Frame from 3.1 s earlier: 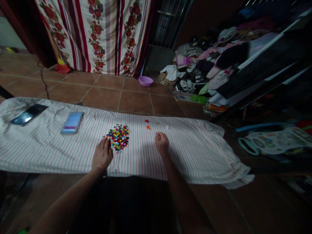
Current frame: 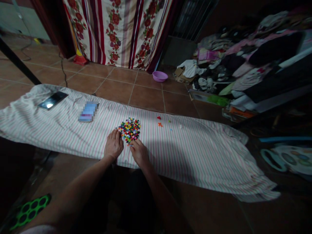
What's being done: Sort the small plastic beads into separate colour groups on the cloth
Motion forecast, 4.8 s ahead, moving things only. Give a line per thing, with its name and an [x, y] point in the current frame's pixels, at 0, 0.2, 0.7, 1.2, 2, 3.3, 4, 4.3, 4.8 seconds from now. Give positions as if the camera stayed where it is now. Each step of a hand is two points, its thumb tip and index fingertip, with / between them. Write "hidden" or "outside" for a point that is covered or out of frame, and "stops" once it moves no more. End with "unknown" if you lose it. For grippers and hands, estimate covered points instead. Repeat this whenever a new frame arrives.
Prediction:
light blue bead: hidden [131, 146] [141, 143] [167, 136] [172, 131] stops
right hand: [131, 146]/[129, 146] [132, 146]/[130, 146] [142, 144]/[140, 144] [167, 138]/[166, 136] [172, 133]/[172, 131] [159, 133]/[157, 132] [130, 142]/[128, 141] stops

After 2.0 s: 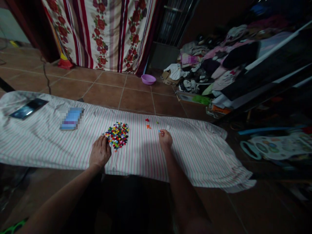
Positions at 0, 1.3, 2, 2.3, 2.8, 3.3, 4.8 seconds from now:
green bead: hidden hidden hidden hidden [116, 142] [117, 143] [156, 121]
right hand: [161, 133]/[160, 131] [147, 135]/[146, 134] [118, 147]/[116, 146] [119, 146]/[116, 145] [118, 145]/[115, 145] [119, 145]/[117, 144] [158, 122]/[156, 122]

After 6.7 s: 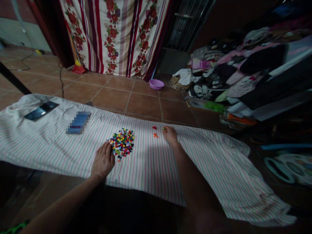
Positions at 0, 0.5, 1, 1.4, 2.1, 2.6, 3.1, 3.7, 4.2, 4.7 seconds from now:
green bead: hidden hidden hidden hidden [119, 149] [133, 147] [158, 137] [166, 131] stops
right hand: [164, 131]/[163, 128] [165, 131]/[163, 129] [127, 149]/[125, 150] [120, 153]/[118, 154] [120, 152]/[119, 153] [133, 150]/[132, 149] [159, 139]/[158, 137] [168, 132]/[166, 131] stops

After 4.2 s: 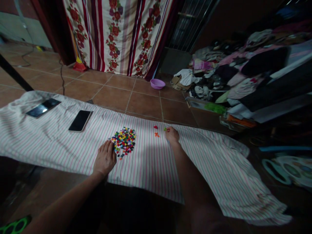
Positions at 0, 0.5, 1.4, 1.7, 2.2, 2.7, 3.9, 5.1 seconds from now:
white bead: hidden hidden hidden hidden hidden hidden [128, 148] [169, 132]
left hand: [114, 152]/[114, 142] [113, 152]/[114, 142] [113, 151]/[114, 144] [114, 151]/[115, 145] [116, 152]/[117, 147] [117, 153]/[119, 147] [116, 153]/[119, 149] [115, 153]/[117, 149]
right hand: [168, 131]/[166, 130] [170, 131]/[168, 129] [152, 140]/[149, 139] [126, 151]/[124, 149] [122, 151]/[120, 150] [123, 150]/[121, 151] [130, 149]/[128, 147] [170, 133]/[169, 131]

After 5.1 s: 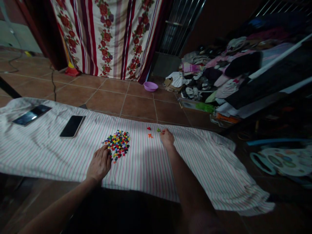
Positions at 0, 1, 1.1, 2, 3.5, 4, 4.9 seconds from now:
white bead: [162, 133] [168, 132] [171, 133] [171, 137] [173, 144] stops
right hand: [163, 133]/[162, 132] [169, 133]/[166, 132] [173, 134]/[171, 133] [171, 138]/[171, 135] [174, 145]/[171, 143] stops

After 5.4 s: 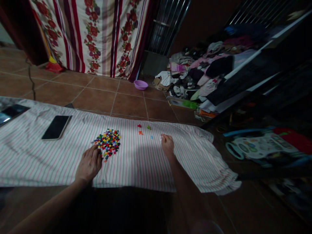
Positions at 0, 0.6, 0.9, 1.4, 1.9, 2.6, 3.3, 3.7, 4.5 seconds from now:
white bead: [162, 136] hidden hidden hidden hidden hidden [162, 138] [157, 135] [155, 134]
right hand: [163, 137]/[161, 136] [150, 138]/[149, 135] [150, 138]/[149, 135] [150, 137]/[148, 134] [149, 136]/[147, 133] [149, 135]/[146, 131] [160, 139]/[160, 136] [157, 136]/[155, 134] [155, 135]/[153, 133]

